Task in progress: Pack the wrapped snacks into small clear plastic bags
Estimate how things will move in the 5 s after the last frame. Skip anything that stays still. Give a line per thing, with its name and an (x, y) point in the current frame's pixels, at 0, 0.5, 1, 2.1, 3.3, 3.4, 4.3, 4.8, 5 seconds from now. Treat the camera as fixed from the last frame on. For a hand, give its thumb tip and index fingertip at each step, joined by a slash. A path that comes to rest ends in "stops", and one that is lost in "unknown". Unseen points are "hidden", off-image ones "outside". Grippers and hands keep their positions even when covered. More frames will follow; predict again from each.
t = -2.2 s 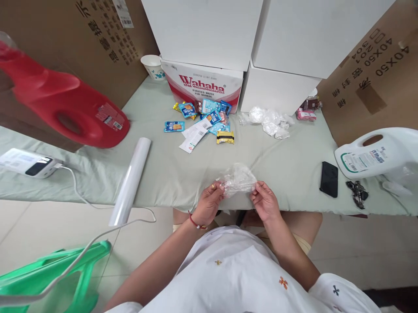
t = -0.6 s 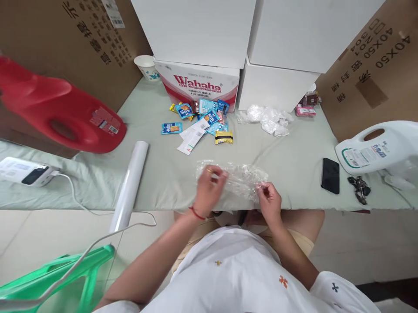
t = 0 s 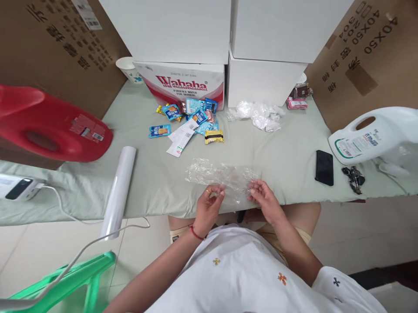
clear plastic wrap sheet: (223, 178) (218, 185) (204, 187) (213, 184) (227, 182) (225, 183) (223, 187) (216, 185) (216, 184)
yellow snack packet with black stripe: (214, 136) (214, 136) (214, 136) (214, 136) (214, 136) (214, 136) (214, 175) stops
long yellow snack stick: (161, 110) (161, 110) (161, 110) (161, 110) (161, 110) (161, 110) (161, 110) (159, 107) (163, 127)
white sachets: (182, 137) (182, 137) (182, 137) (182, 137) (182, 137) (182, 137) (182, 137) (182, 137) (182, 147)
left hand: (225, 191)/(221, 195) (216, 209)/(213, 211) (164, 229)/(162, 230) (194, 157)/(194, 161) (209, 186)/(204, 166) (210, 187)/(205, 166) (198, 179)/(203, 165) stops
right hand: (252, 190)/(253, 183) (225, 176)/(228, 172) (235, 175)/(237, 177) (236, 178)/(232, 171) (264, 170)/(252, 167) (233, 146)/(228, 136) (212, 169)/(210, 161) (164, 116)/(168, 107) (184, 134)/(174, 124)

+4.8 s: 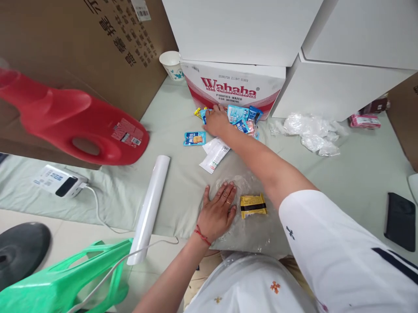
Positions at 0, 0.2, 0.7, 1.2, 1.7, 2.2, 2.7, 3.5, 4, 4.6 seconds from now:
clear plastic wrap sheet: (255, 219) (255, 219) (260, 219) (263, 221) (264, 226) (262, 225) (260, 227) (253, 233) (256, 240) (258, 235)
yellow snack packet with black stripe: (253, 205) (253, 205) (253, 205) (253, 205) (253, 205) (253, 205) (253, 205) (260, 207) (263, 210) (259, 206)
brown snack packet: hidden (233, 117) (246, 134) (251, 137) (262, 209) (256, 213) (256, 213) (257, 215) stops
long yellow snack stick: (199, 112) (201, 136) (216, 148) stops
yellow snack stick: hidden (206, 131) (223, 140) stops
white sachets: (215, 155) (219, 164) (227, 172) stops
left hand: (235, 206)/(239, 188) (235, 206)/(239, 189) (235, 206)/(238, 189) (235, 206)/(239, 189) (235, 207)/(239, 189) (228, 204)/(232, 193) (243, 195)/(252, 175) (249, 194)/(263, 187) (243, 218)/(260, 206) (248, 228)/(244, 223)
right hand: (202, 123)/(207, 112) (221, 146)/(212, 133) (264, 136)/(257, 136) (251, 147)/(250, 133) (267, 217)/(257, 203) (263, 177)/(263, 161) (275, 196)/(272, 197) (283, 217)/(274, 214) (283, 230)/(274, 232) (277, 232)/(269, 233)

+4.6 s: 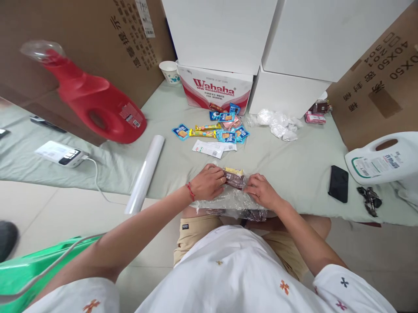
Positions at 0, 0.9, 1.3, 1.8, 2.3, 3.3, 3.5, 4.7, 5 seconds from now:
clear plastic wrap sheet: (233, 193) (238, 184) (235, 172) (239, 173) (248, 171) (246, 172) (235, 170) (228, 178) (227, 173)
brown snack packet: (234, 180) (239, 170) (236, 171) (239, 172) (240, 172) (240, 173) (235, 172) (228, 180) (228, 175)
left hand: (225, 187)/(223, 185) (231, 178)/(239, 175) (230, 172)/(234, 174) (233, 174)/(240, 169) (232, 175)/(238, 169) (233, 177)/(240, 169) (233, 177)/(240, 170) (222, 174)/(219, 168) (222, 170)/(216, 163)
right hand: (248, 190)/(242, 192) (251, 192)/(245, 193) (237, 161)/(235, 164) (237, 162)/(233, 164) (264, 165)/(263, 167) (251, 163)/(257, 168) (237, 163)/(238, 165) (232, 182)/(229, 164) (234, 176)/(232, 166)

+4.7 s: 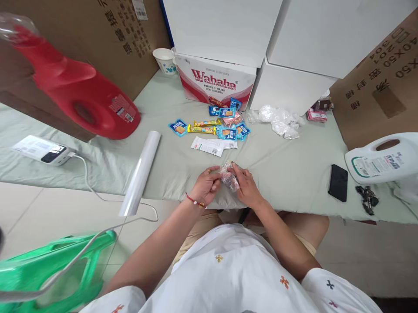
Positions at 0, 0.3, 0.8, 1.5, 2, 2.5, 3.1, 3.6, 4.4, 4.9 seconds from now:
clear plastic wrap sheet: (229, 177) (229, 172) (235, 170) (226, 173) (232, 166) (238, 178) (313, 161) (329, 106) (336, 122) (336, 122)
yellow snack packet with black stripe: hidden hidden hidden hidden (231, 168) (238, 175) (314, 161) (331, 109) (333, 125) (333, 125)
brown snack packet: (229, 179) (229, 174) (236, 170) (226, 174) (237, 163) (244, 180) (294, 136) (328, 105) (336, 121) (336, 121)
clear plastic wrap sheet: hidden hidden hidden hidden hidden hidden hidden hidden (259, 152) (246, 181)
left hand: (224, 174)/(220, 166) (223, 169)/(216, 161) (231, 174)/(233, 165) (229, 179)/(229, 165) (212, 170)/(209, 155) (244, 176)/(242, 174) (209, 181)/(209, 179) (213, 185)/(217, 182) (216, 184)/(218, 184) (245, 184)/(243, 185)
right hand: (233, 181)/(230, 163) (236, 175)/(233, 165) (235, 173)/(235, 161) (229, 176)/(221, 164) (237, 172)/(229, 163) (238, 187)/(238, 174) (317, 155)/(317, 165) (322, 110)/(318, 115) (264, 150)/(262, 149) (253, 178)/(249, 178)

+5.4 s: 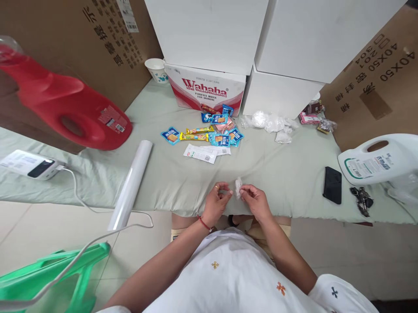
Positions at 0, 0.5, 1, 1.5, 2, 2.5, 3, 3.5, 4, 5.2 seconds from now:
clear plastic wrap sheet: (238, 187) (243, 190) (242, 191) (238, 186) (244, 193) (241, 190) (233, 184) (244, 190) (241, 193) (242, 189)
left hand: (234, 192)/(231, 188) (235, 189)/(232, 195) (236, 186)/(230, 191) (241, 191)/(238, 196) (226, 181)/(223, 186) (233, 183)/(226, 183) (243, 192)/(235, 196) (232, 193)/(225, 195) (231, 201)/(225, 204) (208, 177)/(199, 178)
right hand: (239, 191)/(237, 191) (248, 190)/(246, 192) (250, 193)/(247, 195) (244, 192)/(240, 193) (261, 187)/(260, 193) (258, 193)/(258, 185) (245, 193)/(245, 195) (264, 188)/(263, 189) (251, 182)/(250, 184) (274, 186)/(274, 187)

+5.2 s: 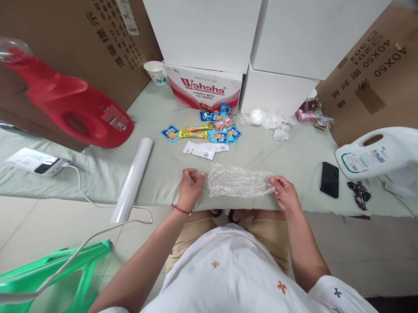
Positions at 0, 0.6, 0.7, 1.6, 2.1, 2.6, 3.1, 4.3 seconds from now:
clear plastic wrap sheet: (239, 183) (237, 182) (242, 181) (246, 178) (244, 173) (230, 165) (228, 164) (230, 178)
left hand: (206, 172)/(198, 172) (252, 187)/(247, 194) (246, 182)/(242, 189) (203, 167)/(197, 173) (232, 183)/(237, 181) (201, 189)/(205, 194) (220, 165)/(210, 150) (208, 172)/(211, 164)
right hand: (270, 179)/(272, 181) (260, 174)/(262, 177) (266, 169)/(267, 170) (260, 157)/(262, 163) (247, 149)/(251, 153) (249, 136)/(251, 139) (235, 148)/(232, 125) (261, 189)/(256, 193)

